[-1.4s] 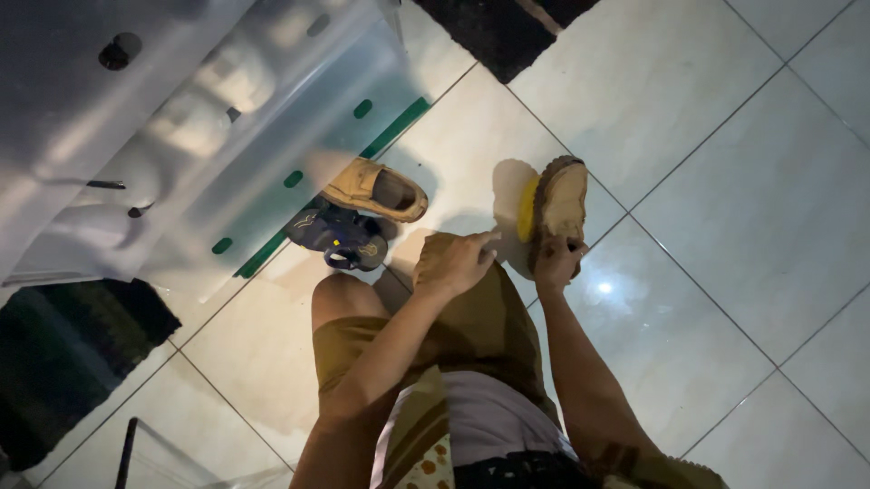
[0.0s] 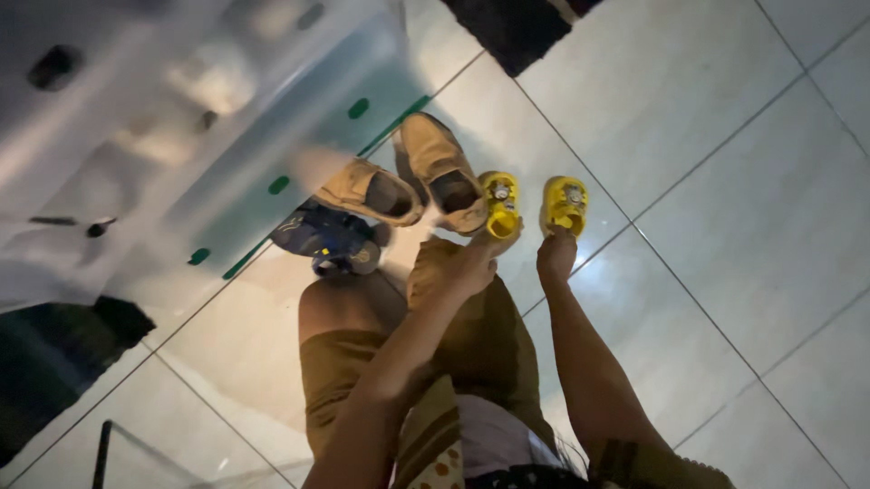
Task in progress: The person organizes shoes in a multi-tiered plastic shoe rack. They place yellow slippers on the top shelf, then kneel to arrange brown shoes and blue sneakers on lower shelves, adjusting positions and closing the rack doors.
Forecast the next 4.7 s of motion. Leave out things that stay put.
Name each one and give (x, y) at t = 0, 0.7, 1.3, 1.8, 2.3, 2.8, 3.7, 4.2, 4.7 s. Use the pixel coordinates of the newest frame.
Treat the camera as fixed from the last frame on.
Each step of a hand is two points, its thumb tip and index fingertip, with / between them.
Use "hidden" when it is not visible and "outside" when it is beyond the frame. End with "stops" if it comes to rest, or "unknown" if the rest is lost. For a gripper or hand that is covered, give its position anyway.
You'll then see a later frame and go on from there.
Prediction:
yellow child's clog with charm: (500, 205) (506, 216) (537, 209) (519, 231) (436, 202) (362, 168) outside outside hidden
yellow child's clog with charm: (564, 208) (559, 228) (555, 219) (566, 223) (523, 166) (454, 110) hidden hidden hidden
left hand: (497, 261)/(498, 247) (495, 279)/(504, 244) (515, 263)/(518, 244) (517, 254)/(505, 228) (450, 248)/(435, 223) (394, 239)/(377, 208) (246, 112)/(148, 16) (236, 72)/outside unknown
right hand: (552, 235)/(550, 223) (555, 255)/(552, 243) (550, 257)/(546, 241) (564, 245)/(560, 235) (508, 215)/(532, 194) (467, 187)/(477, 163) unknown

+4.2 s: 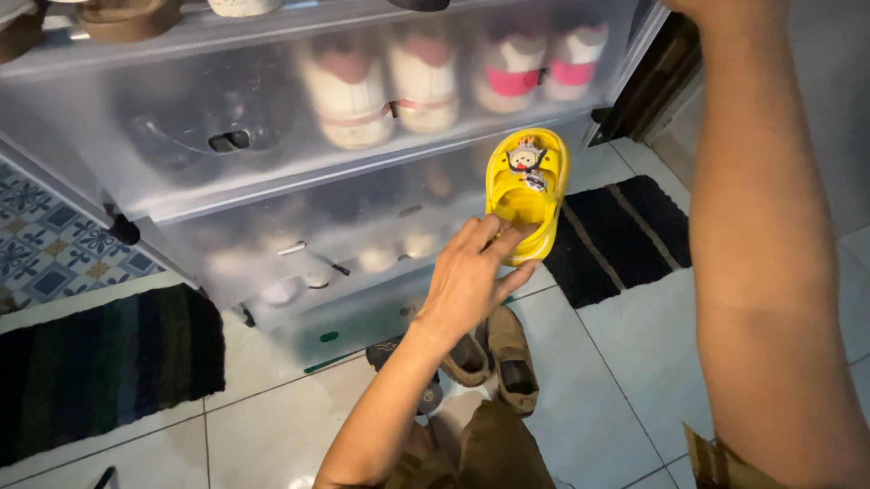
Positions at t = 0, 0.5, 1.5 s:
yellow child's clog with charm: (525, 194) (585, 76) outside
left hand: (532, 264)/(530, 225) (601, 172)/(607, 115) outside

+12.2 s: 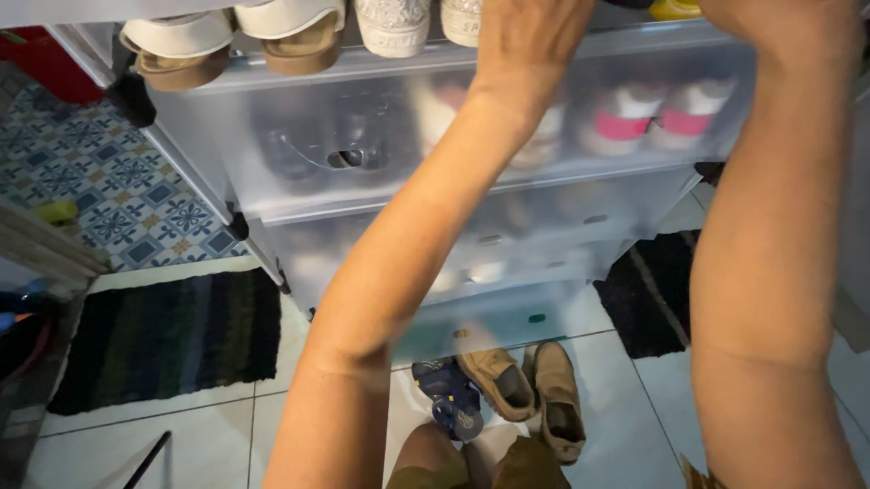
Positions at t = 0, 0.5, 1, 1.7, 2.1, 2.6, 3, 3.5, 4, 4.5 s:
white sandal with tan sole: (178, 48) (178, 48) (178, 48) (195, 45) (207, 44) (221, 37) (174, 37) stops

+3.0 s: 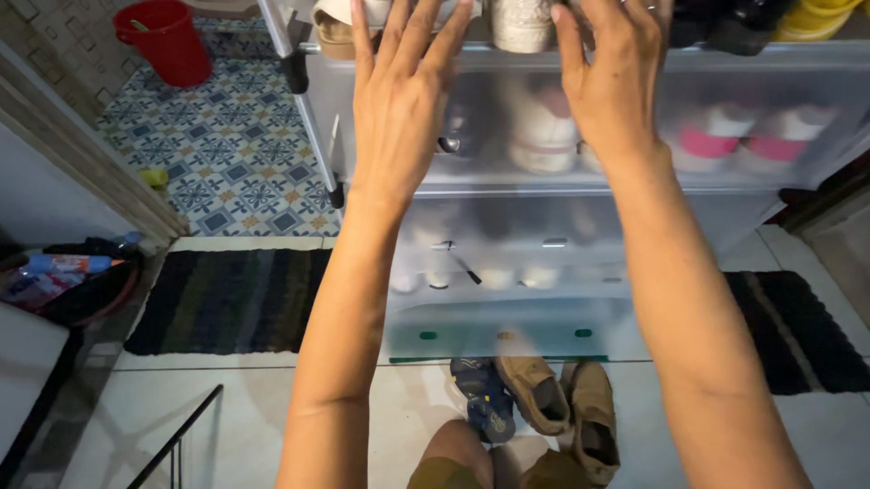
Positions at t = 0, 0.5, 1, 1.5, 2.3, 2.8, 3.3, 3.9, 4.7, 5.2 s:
translucent plastic rack door: hidden hidden hidden (566, 36) (587, 53) hidden hidden hidden hidden hidden
translucent plastic rack door with slots: (506, 330) (506, 330) (506, 330) (506, 330) (506, 330) (506, 330) (506, 330) (506, 330) (511, 332) (520, 319)
left hand: (447, 66)/outside (591, 38)/(581, 18) outside/(489, 7) (463, 50)/(486, 67) (470, 46)/(471, 65) (450, 57)/(467, 75) (409, 78)/(426, 98) (456, 360)/(460, 367) (447, 349)/(447, 350) (446, 322)/(448, 321)
right hand: (552, 8)/outside outside/(786, 9) outside (805, 33)/(752, 56) (744, 39)/(715, 70) (736, 65)/(727, 84) unknown

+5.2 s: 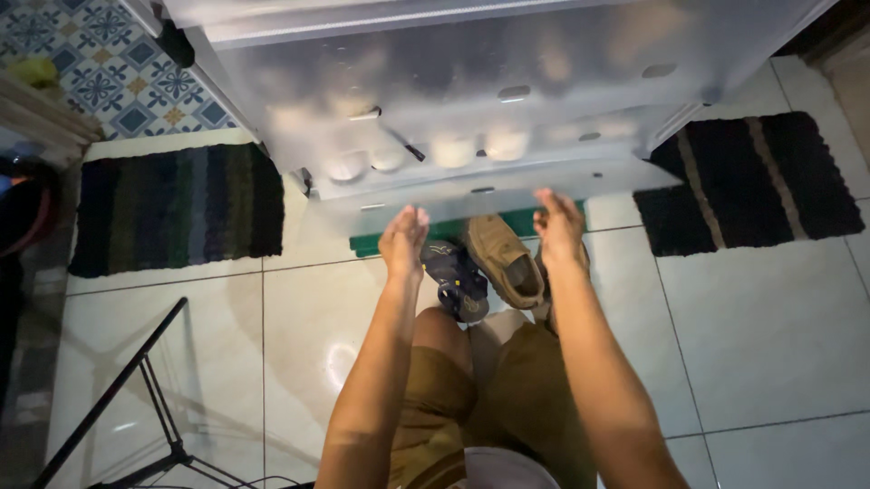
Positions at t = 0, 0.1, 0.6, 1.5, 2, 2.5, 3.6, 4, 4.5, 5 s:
brown slip-on shoe: (564, 288) (564, 288) (564, 288) (564, 288) (564, 288) (564, 288) (561, 286) (565, 293) (578, 256) (564, 187)
brown slip-on shoe: (504, 259) (504, 259) (504, 259) (499, 259) (520, 275) (520, 209) (510, 199) stops
translucent plastic rack door with slots: (483, 194) (482, 180) (483, 158) (504, 155) (504, 159) (515, 136) (514, 154) (516, 165) (509, 164) (503, 155)
left hand: (408, 210)/(413, 208) (405, 192)/(409, 190) (424, 162)/(405, 160) (442, 191)/(413, 165) (441, 193)/(417, 165) (476, 203)/(441, 161) (484, 239)/(489, 194) (502, 244)/(504, 198) (502, 240)/(504, 203) (498, 234)/(497, 195)
right hand: (547, 192)/(547, 194) (547, 174)/(547, 173) (543, 171)/(534, 172) (516, 303)/(516, 298) (535, 323)/(537, 316) (519, 248)/(519, 237) (532, 308)/(549, 296) (546, 335)/(548, 330) (564, 300)/(564, 295) (541, 207)/(542, 201)

